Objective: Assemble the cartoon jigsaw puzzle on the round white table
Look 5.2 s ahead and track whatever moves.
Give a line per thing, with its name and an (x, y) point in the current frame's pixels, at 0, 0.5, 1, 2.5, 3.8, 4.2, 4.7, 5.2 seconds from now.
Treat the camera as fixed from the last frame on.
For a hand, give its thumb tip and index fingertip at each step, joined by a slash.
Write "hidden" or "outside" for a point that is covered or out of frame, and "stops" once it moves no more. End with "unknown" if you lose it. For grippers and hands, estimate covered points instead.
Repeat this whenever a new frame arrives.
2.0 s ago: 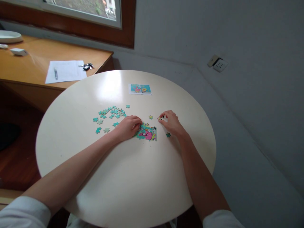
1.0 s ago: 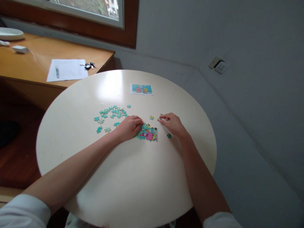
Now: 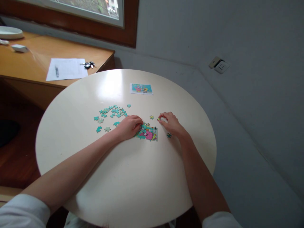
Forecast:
yellow and black puzzle piece: (159, 119) (159, 119) (158, 119) (150, 125) stops
left hand: (139, 125)/(144, 126) (139, 124)/(143, 126) (139, 124)/(144, 126) (143, 132)/(147, 128) (144, 134)/(150, 127) (144, 133)/(149, 127) (144, 132)/(149, 128) (143, 130)/(148, 128)
right hand: (159, 121)/(158, 119) (159, 121)/(158, 118) (158, 119)/(157, 117) (151, 125)/(149, 125) (153, 121)/(153, 121) (158, 120)/(157, 120) (164, 116)/(163, 116) (170, 116)/(167, 114)

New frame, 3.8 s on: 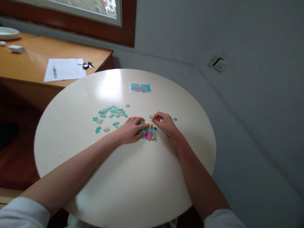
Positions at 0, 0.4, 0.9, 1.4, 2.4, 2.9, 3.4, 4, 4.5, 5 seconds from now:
right hand: (152, 120)/(153, 121) (157, 119)/(156, 120) (164, 115)/(162, 115) (170, 115)/(167, 114) (167, 116)/(165, 114) (168, 114)/(167, 113) (167, 116)/(166, 116) (166, 114)/(164, 114) (167, 114)/(164, 114) (168, 116)/(164, 114)

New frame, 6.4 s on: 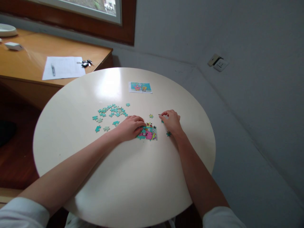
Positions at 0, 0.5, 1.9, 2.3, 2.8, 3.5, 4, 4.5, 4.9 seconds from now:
black and white patterned puzzle piece: (160, 115) (160, 115) (154, 124) (154, 125) (154, 125) (154, 126) hidden hidden hidden
left hand: (142, 129)/(147, 127) (142, 129)/(147, 127) (141, 128)/(147, 127) (141, 128)/(146, 127) (141, 128)/(146, 127) (139, 124)/(144, 124) (132, 121)/(136, 124) (140, 137)/(142, 135) (136, 122)/(138, 122)
right hand: (160, 116)/(161, 116) (160, 116)/(161, 116) (154, 123)/(154, 124) (153, 124)/(153, 125) (153, 124)/(154, 125) (161, 111)/(162, 113) (153, 130)/(151, 123) (155, 127)/(156, 127) (155, 123)/(160, 127)

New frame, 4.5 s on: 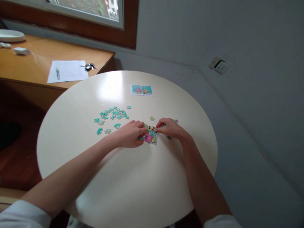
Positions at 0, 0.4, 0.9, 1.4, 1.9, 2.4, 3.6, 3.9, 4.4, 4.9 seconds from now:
left hand: (141, 140)/(143, 137) (137, 125)/(139, 125) (132, 128)/(133, 130) stops
right hand: (156, 130)/(157, 129) (156, 126)/(161, 130) (157, 126)/(155, 127) (154, 127)/(153, 128) (155, 128)/(153, 129) (155, 128)/(154, 129) (154, 120)/(151, 116) (154, 121)/(151, 119) (155, 121)/(154, 119) (158, 121)/(153, 119)

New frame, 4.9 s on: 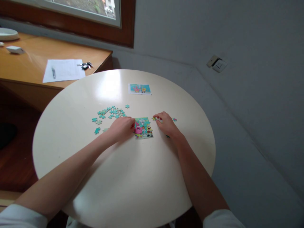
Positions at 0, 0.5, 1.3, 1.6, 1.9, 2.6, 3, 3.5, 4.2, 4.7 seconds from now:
yellow-green puzzle piece: (154, 118) (154, 119) (155, 120) (155, 120) (154, 119) (153, 121) (152, 125) stops
right hand: (157, 120)/(152, 118) (154, 120)/(153, 118) (154, 121)/(155, 119) (154, 121)/(155, 119) (153, 120)/(154, 119) (153, 119)/(152, 120) (153, 123)/(151, 125) (153, 124)/(151, 125) (150, 125)/(151, 126) (151, 122)/(154, 122)

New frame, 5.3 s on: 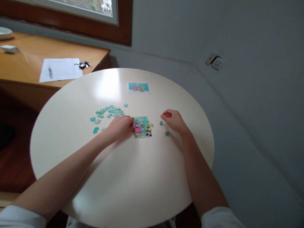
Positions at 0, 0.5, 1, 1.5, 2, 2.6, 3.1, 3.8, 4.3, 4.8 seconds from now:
teal puzzle piece: (161, 124) (161, 123) (161, 124) (160, 123) (155, 125) (153, 126) stops
left hand: (128, 127)/(130, 129) (128, 127)/(130, 129) (129, 127)/(130, 129) (141, 138)/(145, 127) (142, 135)/(144, 124) unknown
right hand: (161, 116)/(162, 117) (160, 123)/(161, 121) (160, 126)/(161, 123) (159, 123)/(160, 122) (152, 124)/(154, 124) (152, 125)/(152, 125) (151, 125)/(152, 125) (150, 125)/(153, 124) (155, 122)/(159, 123) (164, 134)/(168, 131)

